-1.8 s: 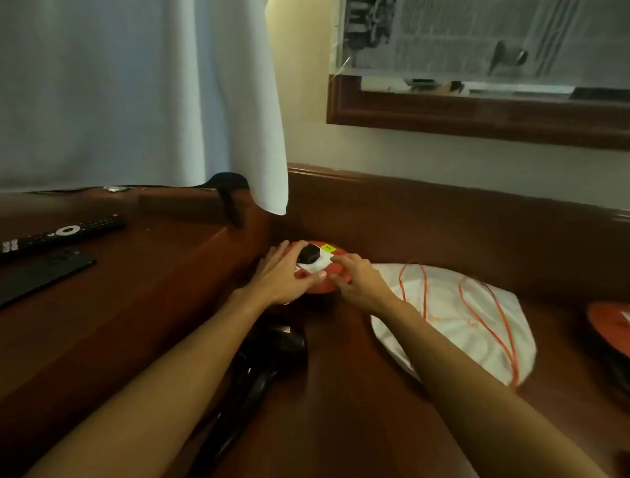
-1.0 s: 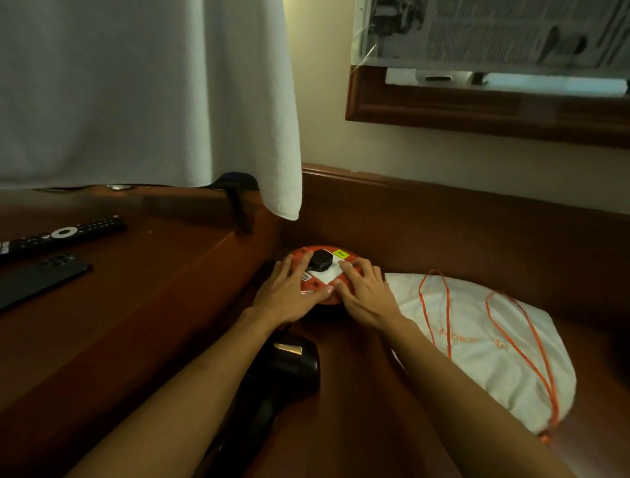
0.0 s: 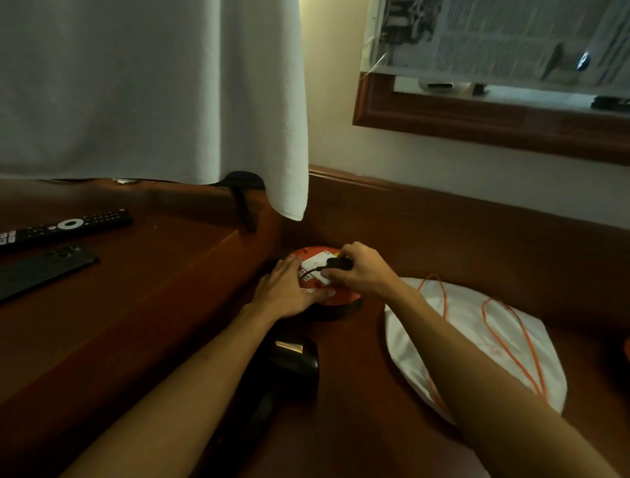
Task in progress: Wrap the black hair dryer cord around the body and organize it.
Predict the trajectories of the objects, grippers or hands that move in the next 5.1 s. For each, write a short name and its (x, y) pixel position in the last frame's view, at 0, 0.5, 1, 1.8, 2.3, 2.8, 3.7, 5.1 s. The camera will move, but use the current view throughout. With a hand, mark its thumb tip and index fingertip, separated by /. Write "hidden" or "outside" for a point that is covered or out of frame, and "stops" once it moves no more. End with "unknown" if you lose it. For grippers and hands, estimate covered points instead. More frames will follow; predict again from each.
black hair dryer: (278, 375) (278, 373) (269, 361) outside (612, 364) (467, 361) (417, 472) outside
black power cord with plug: (338, 264) (356, 326) outside outside outside outside outside outside
left hand: (337, 289)/(301, 253) (307, 363)/(291, 306) (267, 444)/(245, 407) outside outside outside outside/(514, 449) outside
right hand: (323, 270)/(338, 264) (351, 320)/(362, 320) (382, 435)/(381, 423) outside (593, 477)/(585, 427) (505, 448)/(508, 393) outside outside

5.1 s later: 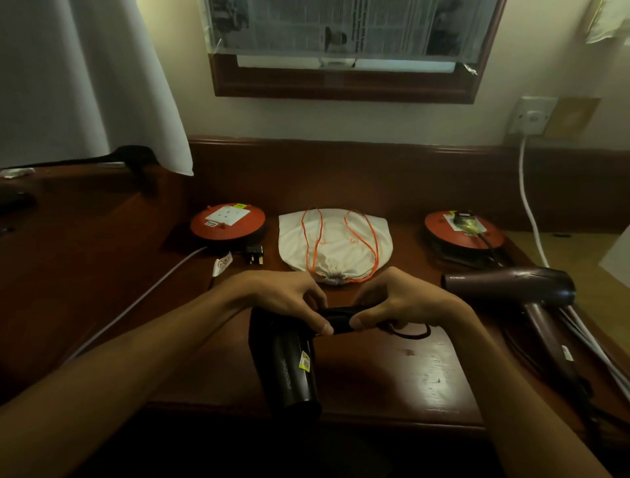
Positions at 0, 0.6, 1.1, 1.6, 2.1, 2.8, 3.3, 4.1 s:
black hair dryer: (287, 345) (277, 290) (259, 352) (251, 358) (255, 359) (264, 348) (269, 340) (290, 341)
black power cord with plug: (408, 335) (372, 250) (387, 360) (362, 351) (357, 342) (347, 318) (335, 345) (328, 329)
left hand: (332, 326)/(325, 320) (313, 269)/(317, 241) (311, 343)/(333, 290) (296, 350)/(310, 321) (303, 356)/(307, 325) (291, 329)/(297, 320) (292, 318)/(301, 305) (310, 312)/(308, 296)
right hand: (352, 319)/(351, 313) (307, 329)/(286, 342) (324, 304)/(340, 322) (303, 289)/(310, 299) (308, 288)/(312, 297) (308, 332)/(318, 362) (305, 320)/(300, 301) (336, 337)/(327, 347)

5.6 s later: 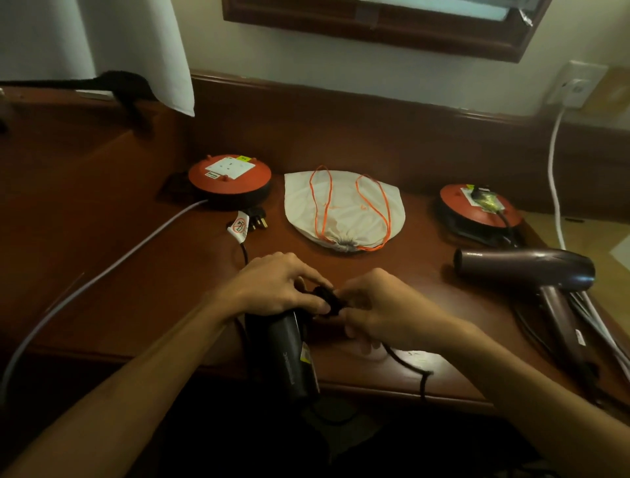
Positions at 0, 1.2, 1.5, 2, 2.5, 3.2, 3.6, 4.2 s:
black hair dryer: (285, 335) (272, 342) (269, 337) (269, 345) (259, 315) (256, 334) (265, 343) (268, 346)
black power cord with plug: (394, 357) (395, 326) (393, 321) (402, 309) (319, 303) (374, 310) (381, 318) (386, 346)
left hand: (332, 308)/(336, 286) (312, 305)/(320, 288) (316, 311)/(323, 283) (319, 328)/(328, 311) (301, 288)/(308, 274) (290, 299)/(299, 279) (322, 319)/(313, 311) (330, 328)/(335, 299)
right hand: (341, 309)/(332, 314) (326, 294)/(332, 299) (316, 281)/(332, 281) (341, 296)/(356, 295) (329, 316)/(335, 331) (324, 309)/(329, 305) (321, 303)/(331, 302) (358, 300)/(339, 311)

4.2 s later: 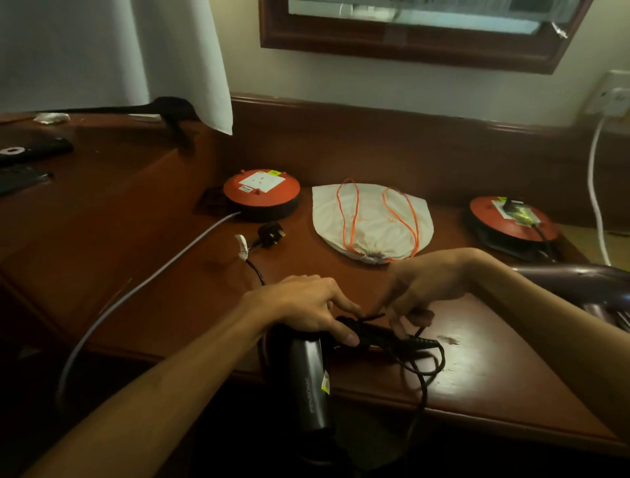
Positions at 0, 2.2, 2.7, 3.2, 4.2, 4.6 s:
black hair dryer: (300, 355) (289, 342) (290, 351) (290, 358) (303, 346) (306, 347)
black power cord with plug: (418, 360) hidden hidden (402, 350) (375, 313) (389, 319)
left hand: (362, 339)/(365, 311) (329, 309)/(338, 292) (343, 309)/(349, 294) (348, 325)/(345, 293) (363, 310)/(356, 280) (364, 310)/(355, 278)

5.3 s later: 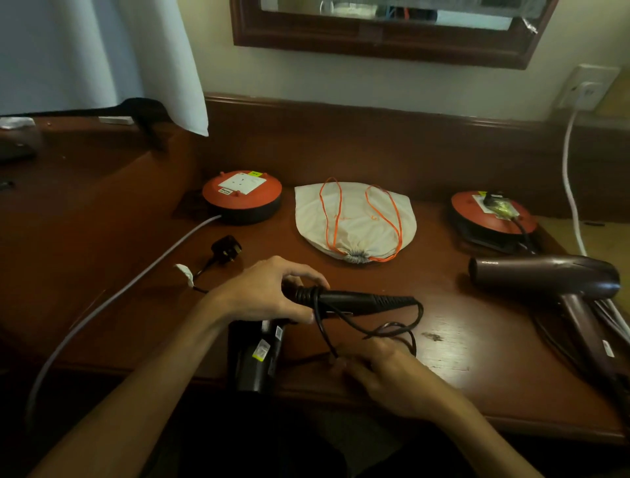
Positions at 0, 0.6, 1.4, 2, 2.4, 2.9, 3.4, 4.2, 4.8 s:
black hair dryer: (264, 333) (267, 342) (272, 344) (272, 273) (273, 280) (304, 325) (304, 357) (273, 343) (260, 351)
black power cord with plug: (340, 340) (367, 336) (365, 319) (386, 235) (398, 262) (387, 296) (377, 310) (347, 318) (342, 316)
left hand: (317, 319)/(331, 289) (334, 314)/(335, 293) (334, 299)/(340, 282) (346, 220)/(345, 196) (336, 228)/(335, 221) (340, 254)/(354, 268) (349, 305)/(357, 295) (324, 295)/(330, 274) (321, 289)/(313, 277)
right hand: (340, 359)/(331, 370) (354, 305)/(374, 311) (374, 292)/(366, 301) (401, 226)/(434, 250) (430, 286)/(402, 268) (370, 343)/(348, 330) (386, 321)/(396, 332) (355, 326)/(328, 318) (353, 324)/(358, 334)

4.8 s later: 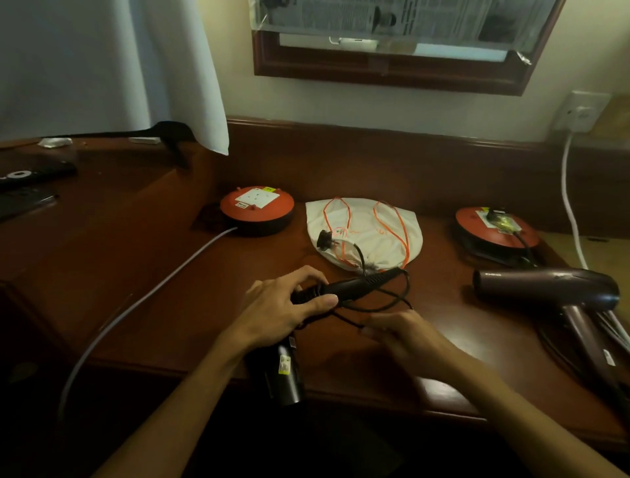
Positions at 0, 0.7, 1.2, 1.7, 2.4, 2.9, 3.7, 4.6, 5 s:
black hair dryer: (278, 350) (287, 346) (298, 345) (295, 334) (276, 334) (271, 343) (266, 326) (271, 316) (279, 353)
black power cord with plug: (352, 320) (365, 314) (340, 294) (351, 299) (349, 316) (371, 324) (324, 282) (333, 308) (369, 336)
white drawstring bag with orange strings: (364, 232) (364, 232) (364, 232) (372, 243) stops
left hand: (335, 293)/(326, 284) (347, 288)/(338, 276) (356, 303)/(356, 271) (340, 287)/(335, 262) (328, 280)/(331, 279) (336, 303)/(335, 287) (314, 273)/(316, 262) (304, 281)/(309, 262) (355, 327)/(356, 304)
right hand: (363, 327)/(368, 338) (331, 273)/(349, 284) (360, 294)/(353, 298) (372, 313)/(352, 302) (375, 331)/(343, 309) (340, 299)/(358, 301) (338, 283)/(324, 290) (341, 320)/(348, 334) (363, 301)/(371, 303)

